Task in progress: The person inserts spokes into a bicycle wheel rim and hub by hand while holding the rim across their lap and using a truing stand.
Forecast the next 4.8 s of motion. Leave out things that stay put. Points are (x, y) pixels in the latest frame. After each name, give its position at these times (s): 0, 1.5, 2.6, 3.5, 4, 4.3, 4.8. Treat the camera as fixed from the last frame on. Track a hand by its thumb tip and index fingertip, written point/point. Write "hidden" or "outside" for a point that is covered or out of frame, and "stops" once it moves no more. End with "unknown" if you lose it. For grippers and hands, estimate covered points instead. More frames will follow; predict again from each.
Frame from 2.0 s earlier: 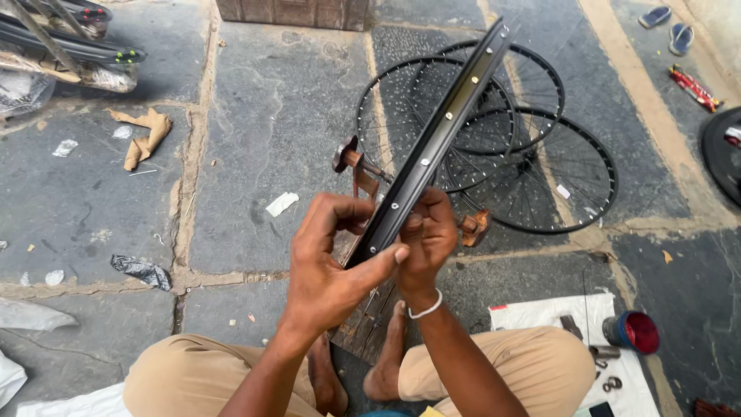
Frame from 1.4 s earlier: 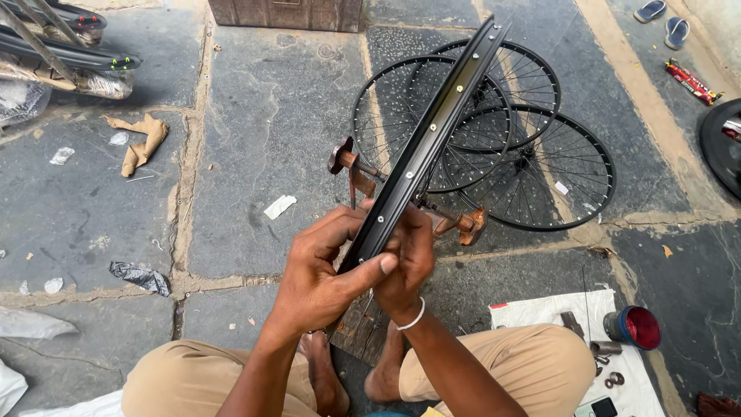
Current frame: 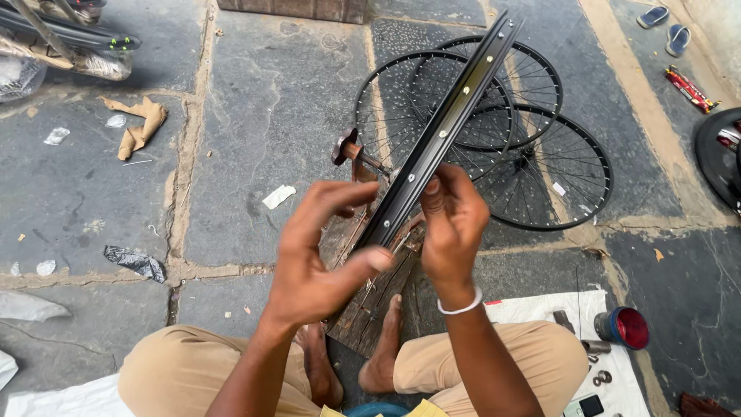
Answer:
left hand: (380, 254)/(367, 197) (409, 259)/(389, 193) (408, 256)/(389, 227) (402, 254)/(384, 173) (407, 249)/(385, 184) (407, 250)/(395, 226) (407, 246)/(376, 199)
right hand: (428, 185)/(422, 172) (419, 210)/(406, 198) (400, 232)/(405, 202) (413, 217)/(416, 198) (417, 209)/(405, 182) (399, 221)/(400, 195) (405, 246)/(416, 194)

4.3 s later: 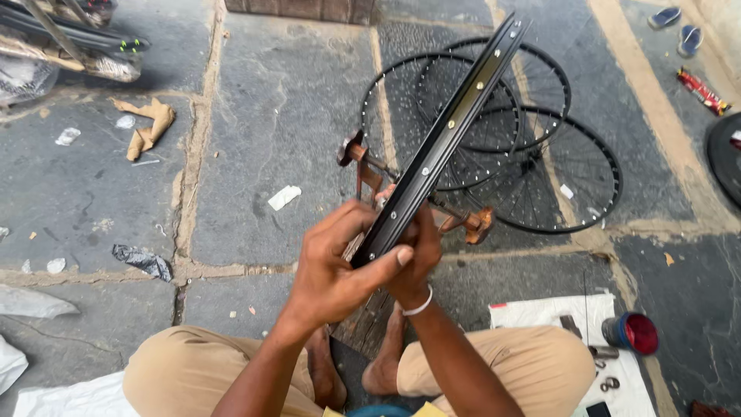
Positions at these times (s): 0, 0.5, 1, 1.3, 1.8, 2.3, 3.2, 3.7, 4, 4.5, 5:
left hand: (405, 250)/(393, 226) (404, 246)/(373, 199) (405, 251)/(379, 222) (343, 224)/(372, 218) (396, 250)/(381, 173) (397, 247)/(376, 188) (405, 248)/(397, 223) (398, 254)/(389, 232) (398, 255)/(394, 228) (399, 253)/(385, 230) (401, 253)/(390, 236)
right hand: (396, 220)/(398, 194) (403, 246)/(414, 192) (402, 251)/(413, 194) (407, 209)/(399, 185) (410, 221)/(422, 200) (413, 216)/(412, 194) (395, 238)/(417, 195) (406, 233)/(418, 205) (395, 234)/(418, 203) (388, 226)/(398, 210) (407, 235)/(416, 208)

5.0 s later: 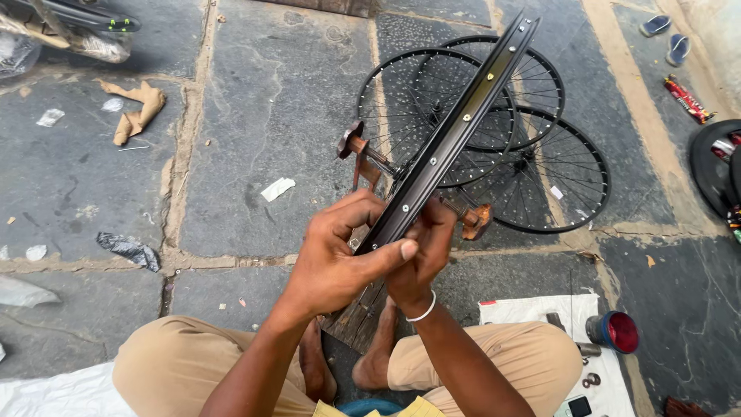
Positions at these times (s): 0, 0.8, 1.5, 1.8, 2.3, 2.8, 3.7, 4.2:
small metal spoke wrench: hidden (482, 188) (467, 204) (461, 207) (431, 209) hidden hidden hidden
left hand: (411, 249)/(400, 230) (301, 192)/(333, 184) (318, 205)/(368, 224) (286, 191)/(368, 208) (405, 251)/(377, 220) (410, 256)/(389, 220) (402, 254)/(392, 198) (406, 251)/(399, 197)
right hand: (417, 231)/(425, 204) (485, 201)/(486, 193) (472, 217)/(469, 210) (467, 218)/(465, 210) (427, 227)/(438, 205) (413, 235)/(398, 192) (391, 244)/(418, 205) (402, 247)/(423, 206)

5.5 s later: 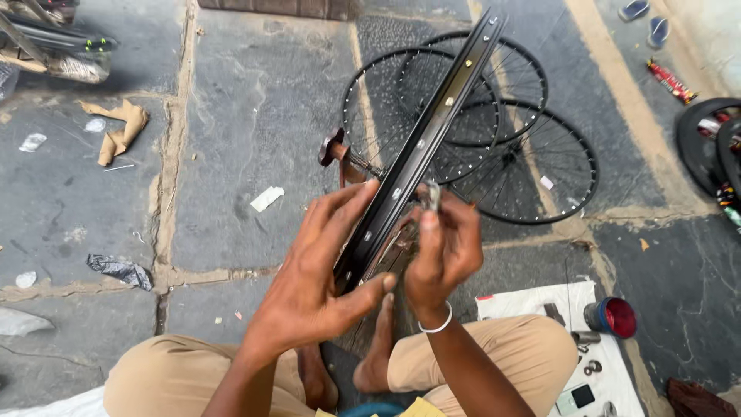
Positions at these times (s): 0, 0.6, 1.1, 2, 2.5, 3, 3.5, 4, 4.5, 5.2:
black spoked bicycle wheel: (412, 160) (410, 167) (412, 168) (418, 157) (417, 159) (411, 160) (409, 160) (417, 168) (415, 167) (405, 176)
small metal spoke wrench: (430, 197) (413, 221) (399, 242) hidden hidden hidden hidden hidden hidden hidden
left hand: (383, 276)/(366, 183) (386, 261)/(361, 206) (385, 257)/(356, 205) (385, 250)/(361, 198) (390, 255)/(370, 212) (384, 256)/(371, 196) (385, 248)/(355, 196) (396, 255)/(375, 215) (390, 258)/(369, 192) (393, 259)/(361, 233)
right hand: (423, 226)/(429, 206) (379, 222)/(381, 195) (386, 223)/(408, 208) (376, 213)/(395, 201) (388, 237)/(378, 195) (376, 243)/(390, 215) (375, 241)/(391, 220) (385, 234)/(376, 201) (385, 254)/(396, 220) (402, 253)/(383, 204)

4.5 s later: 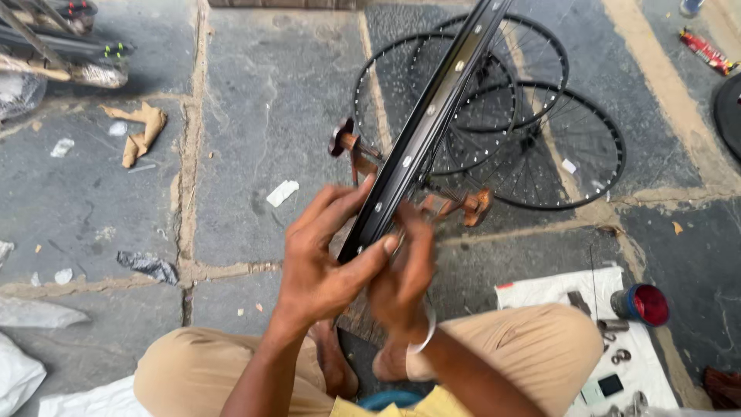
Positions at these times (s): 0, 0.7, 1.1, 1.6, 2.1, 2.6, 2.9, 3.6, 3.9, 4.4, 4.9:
black spoked bicycle wheel: (415, 142) (405, 153) (416, 133) (417, 139) (415, 146) (410, 160) (413, 160) (424, 175) (426, 168) (420, 163) (417, 166)
left hand: (393, 236)/(369, 170) (396, 237)/(363, 213) (400, 234)/(363, 212) (398, 241)/(373, 203) (393, 250)/(381, 192) (396, 237)/(371, 183) (400, 238)/(382, 195) (405, 262)/(398, 200) (408, 260)/(394, 213) (399, 260)/(376, 196) (402, 262)/(390, 215)
right hand: (387, 232)/(399, 198) (406, 231)/(385, 183) (420, 192)/(406, 177) (413, 213)/(406, 189) (384, 233)/(412, 199) (387, 228)/(407, 209) (399, 214)/(421, 189) (397, 266)/(412, 231) (426, 221)/(436, 178) (390, 210)/(411, 194) (411, 230)/(408, 213)

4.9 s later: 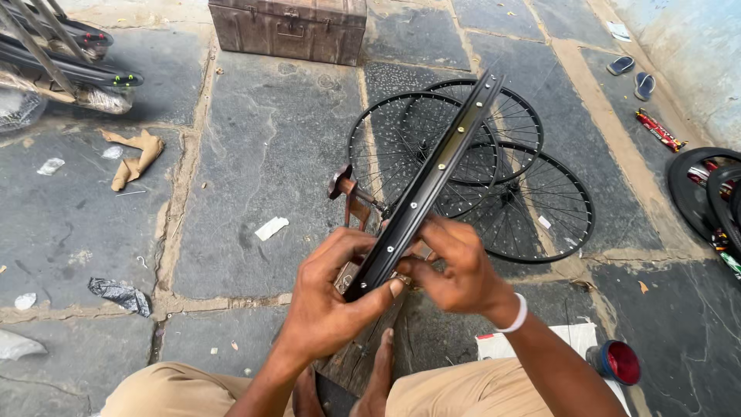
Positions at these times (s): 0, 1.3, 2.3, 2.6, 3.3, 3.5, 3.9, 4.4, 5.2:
black spoked bicycle wheel: (415, 202) (409, 184) (421, 187) (417, 185) (420, 189) (426, 180) (426, 183) (417, 190) (417, 188)
small metal spoke wrench: hidden (427, 202) (406, 254) hidden hidden hidden hidden (417, 253) (416, 237)
left hand: (397, 288)/(387, 244) (387, 274)/(373, 206) (399, 268)/(377, 213) (393, 270)/(373, 216) (394, 269)/(374, 209) (397, 273)/(382, 210) (398, 269)/(373, 219) (395, 274)/(379, 219) (398, 271)/(383, 217)
right hand: (405, 260)/(403, 244) (423, 218)/(426, 207) (395, 250)/(412, 226) (394, 252)/(409, 221) (393, 264)/(405, 238) (400, 250)/(412, 226) (388, 253)/(404, 226) (383, 239)/(393, 215) (388, 242)/(377, 205)

